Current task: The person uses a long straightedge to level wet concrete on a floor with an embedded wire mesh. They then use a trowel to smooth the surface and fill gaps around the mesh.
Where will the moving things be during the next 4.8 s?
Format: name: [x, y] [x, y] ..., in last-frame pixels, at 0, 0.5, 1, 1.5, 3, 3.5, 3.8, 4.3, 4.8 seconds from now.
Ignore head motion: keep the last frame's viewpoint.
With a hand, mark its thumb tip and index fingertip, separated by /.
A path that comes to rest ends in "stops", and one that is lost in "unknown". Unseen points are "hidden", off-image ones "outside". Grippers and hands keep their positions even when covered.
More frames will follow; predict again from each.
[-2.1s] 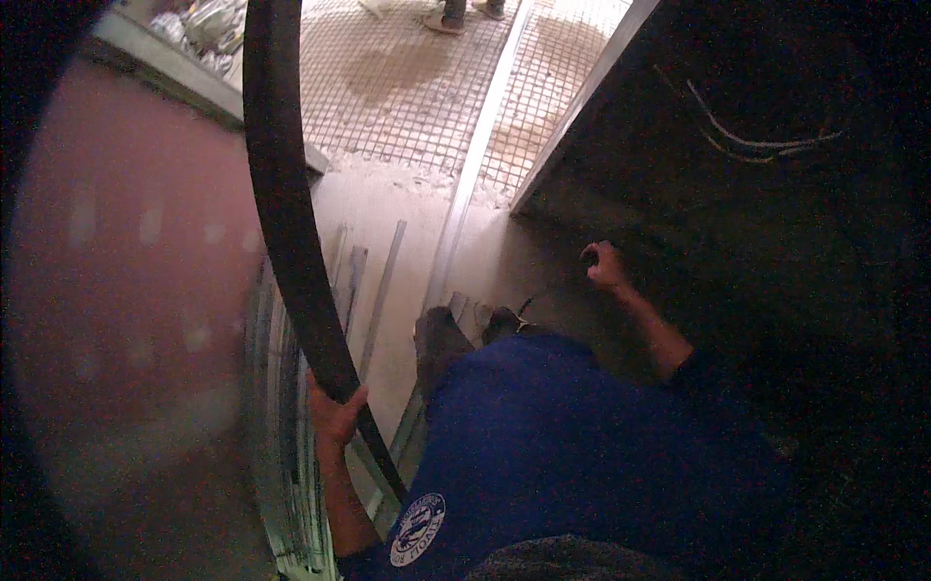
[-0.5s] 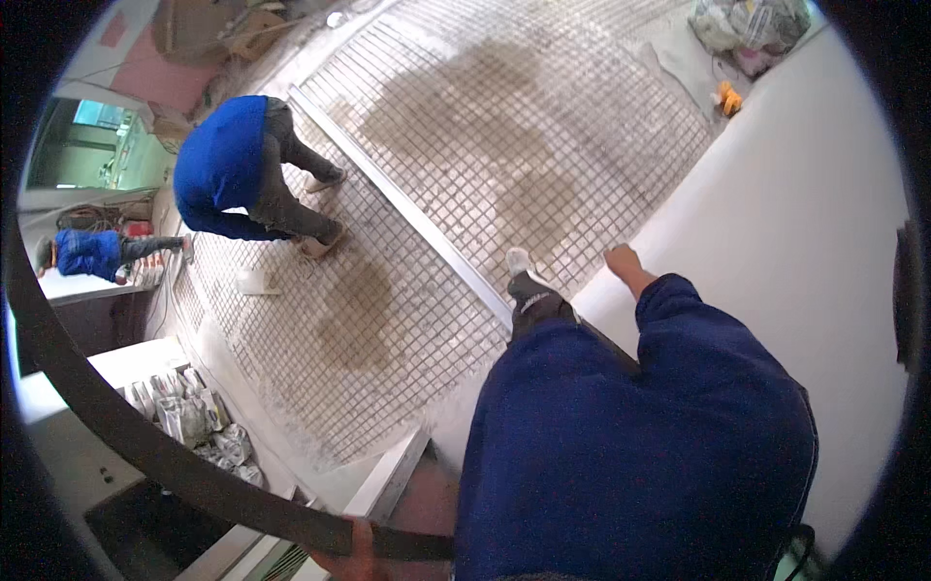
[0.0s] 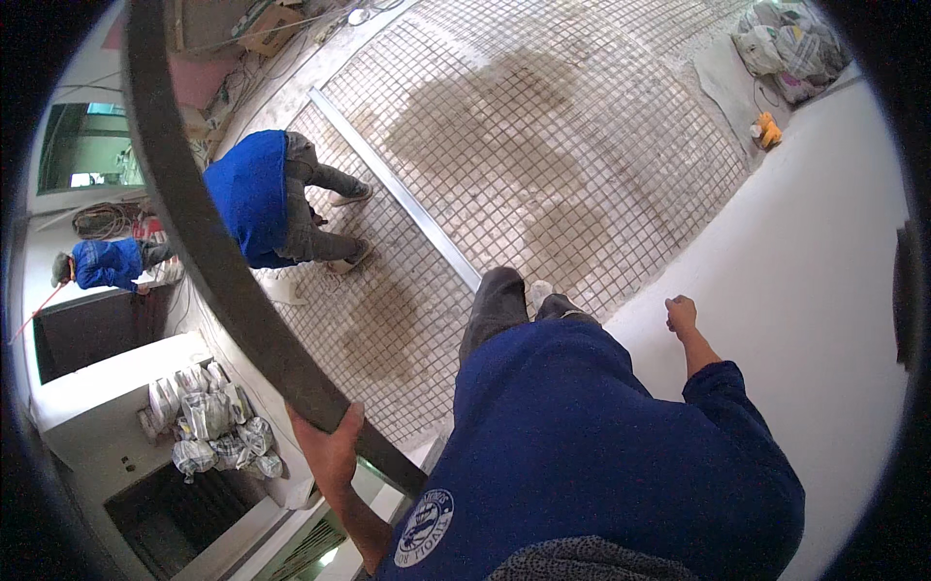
long metal straightedge: [295, 375] [346, 173] [381, 29] outside hidden hidden hidden hidden hidden
left hand: [351, 410]/[303, 386] [381, 206]/[347, 192] [409, 59]/[384, 53] outside unknown
right hand: [665, 301]/[667, 308] [679, 215]/[683, 224] [675, 172]/[680, 186] [689, 107]/[690, 113] outside unknown

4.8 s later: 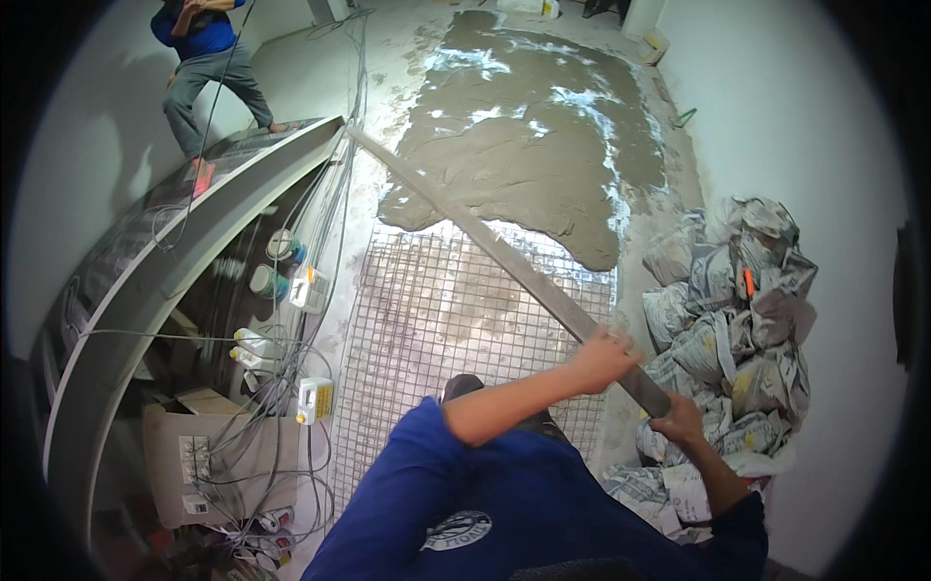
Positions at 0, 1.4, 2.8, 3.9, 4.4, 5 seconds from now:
long metal straightedge: [524, 273] [483, 125] [422, 19] outside outside [450, 2]
left hand: [613, 369]/[634, 354] [304, 241]/[308, 243] [310, 52]/[309, 56] outside outside outside
right hand: [654, 422]/[659, 399] [478, 144]/[487, 148] [407, 23]/[415, 27] outside/[416, 0] outside outside/[424, 2]

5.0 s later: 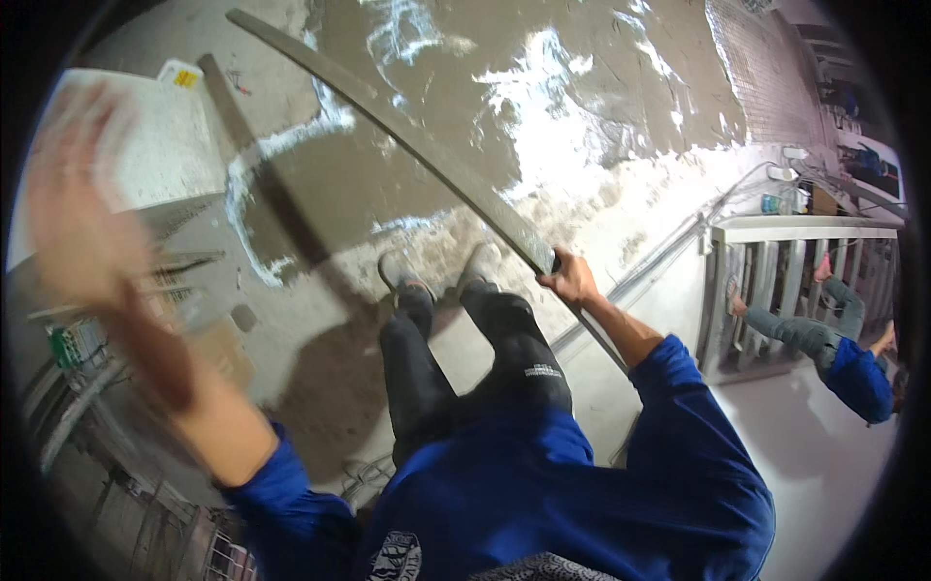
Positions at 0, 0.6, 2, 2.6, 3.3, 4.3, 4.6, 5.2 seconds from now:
long metal straightedge: [473, 189] [400, 150] [432, 168] [422, 154] [457, 186] [453, 190] [468, 204] [472, 198]
left hand: [150, 202]/[107, 202] [462, 191]/[433, 193] [470, 203]/[440, 194] [460, 185]/[432, 175] [457, 185]/[427, 169] [444, 184]/[440, 166] [455, 199]/[470, 184] [463, 200]/[477, 196]
right hand: [542, 279]/[552, 257] [497, 246]/[501, 232] [537, 283]/[539, 276] [522, 276]/[532, 268] [540, 265]/[543, 266] [560, 314]/[564, 316] [531, 327]/[535, 330] [526, 306]/[529, 307]

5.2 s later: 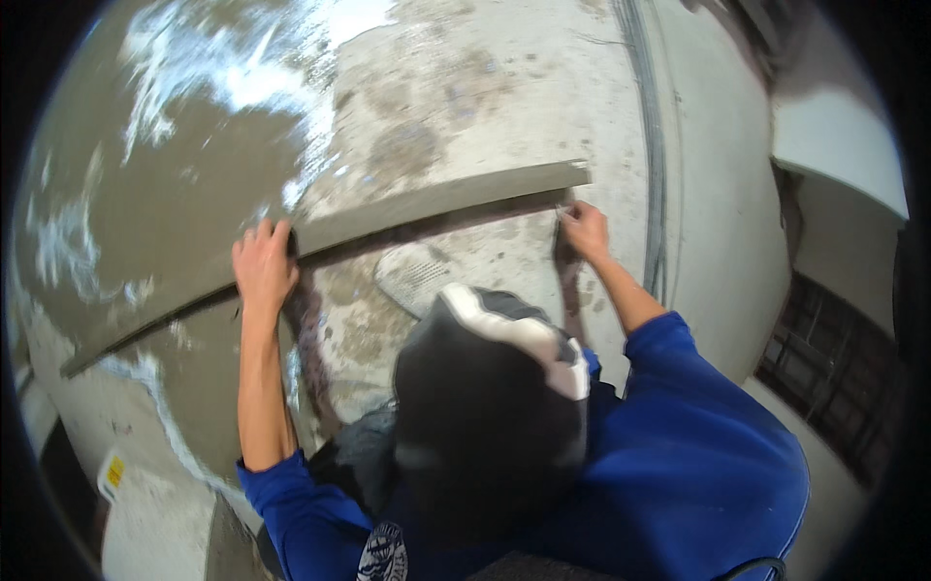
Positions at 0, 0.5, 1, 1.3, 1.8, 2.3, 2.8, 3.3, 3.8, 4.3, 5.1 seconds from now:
long metal straightedge: [284, 244] [246, 234] [221, 271] [200, 293] [201, 277] [193, 271] [180, 268] [185, 258] [152, 257] [138, 260] [179, 274]
left hand: [283, 262]/[283, 232] [266, 239]/[263, 206] [315, 260]/[307, 233] [305, 249]/[264, 281] [298, 239]/[261, 275] [301, 229]/[263, 264] [263, 230]/[231, 263] [302, 218]/[261, 251] [232, 219]/[203, 251] [187, 229]/[163, 257] [224, 250]/[194, 278]
right hand: [564, 219]/[569, 213] [438, 226]/[433, 214] [555, 197]/[548, 168] [557, 182]/[556, 172] [548, 192]/[550, 175] [531, 194]/[533, 174] [510, 201]/[512, 175] [519, 203]/[519, 173] [477, 199]/[477, 170] [422, 207]/[410, 169] [434, 243]/[421, 213]

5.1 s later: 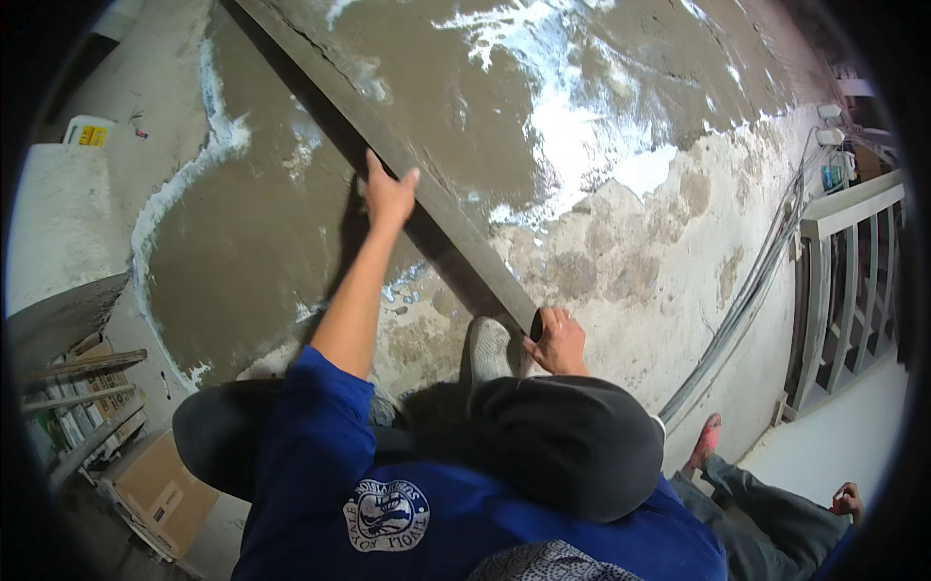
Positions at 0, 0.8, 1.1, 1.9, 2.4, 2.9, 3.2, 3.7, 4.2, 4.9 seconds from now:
long metal straightedge: [375, 138] [364, 117] [351, 74] [339, 47] [332, 34] [331, 24] [329, 21] [372, 49] [368, 26] [402, 42]
left hand: [419, 175]/[370, 153] [456, 219]/[400, 184] [433, 160]/[380, 129] [409, 114]/[359, 89] [397, 99]/[350, 75] [388, 84]/[343, 60] [389, 80]/[344, 55] [440, 125]/[387, 90] [433, 100]/[387, 69] [474, 130]/[426, 92]
right hand: [528, 340]/[544, 317] [536, 353]/[554, 338] [516, 306]/[535, 288] [490, 261]/[511, 240] [474, 242]/[496, 221] [460, 223]/[484, 204] [462, 220]/[486, 199] [513, 273]/[536, 255] [505, 248]/[528, 230] [537, 282]/[559, 267]

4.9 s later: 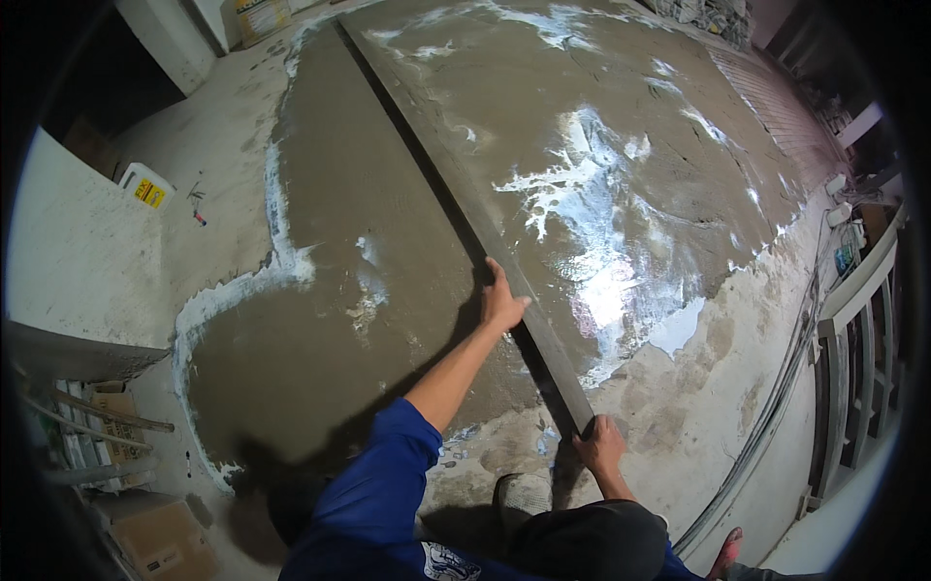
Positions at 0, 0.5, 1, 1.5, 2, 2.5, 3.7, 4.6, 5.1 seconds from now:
long metal straightedge: [465, 203] [472, 173] [468, 174] [482, 189] [482, 193] [496, 208] [513, 194] [545, 202] [545, 165]
left hand: [527, 300]/[485, 258] [518, 257]/[478, 216] [520, 251]/[481, 208] [554, 263]/[528, 221] [513, 251]/[477, 215] [538, 308]/[492, 276] [574, 300]/[522, 270] [613, 316]/[562, 286] [599, 269]/[550, 237]
right hand: [574, 439]/[594, 425] [564, 402]/[586, 387] [560, 399]/[583, 386] [541, 434]/[571, 398] [587, 420]/[613, 378] [558, 411]/[581, 367] [587, 398]/[607, 383] [617, 408]/[637, 396] [609, 364]/[628, 354]

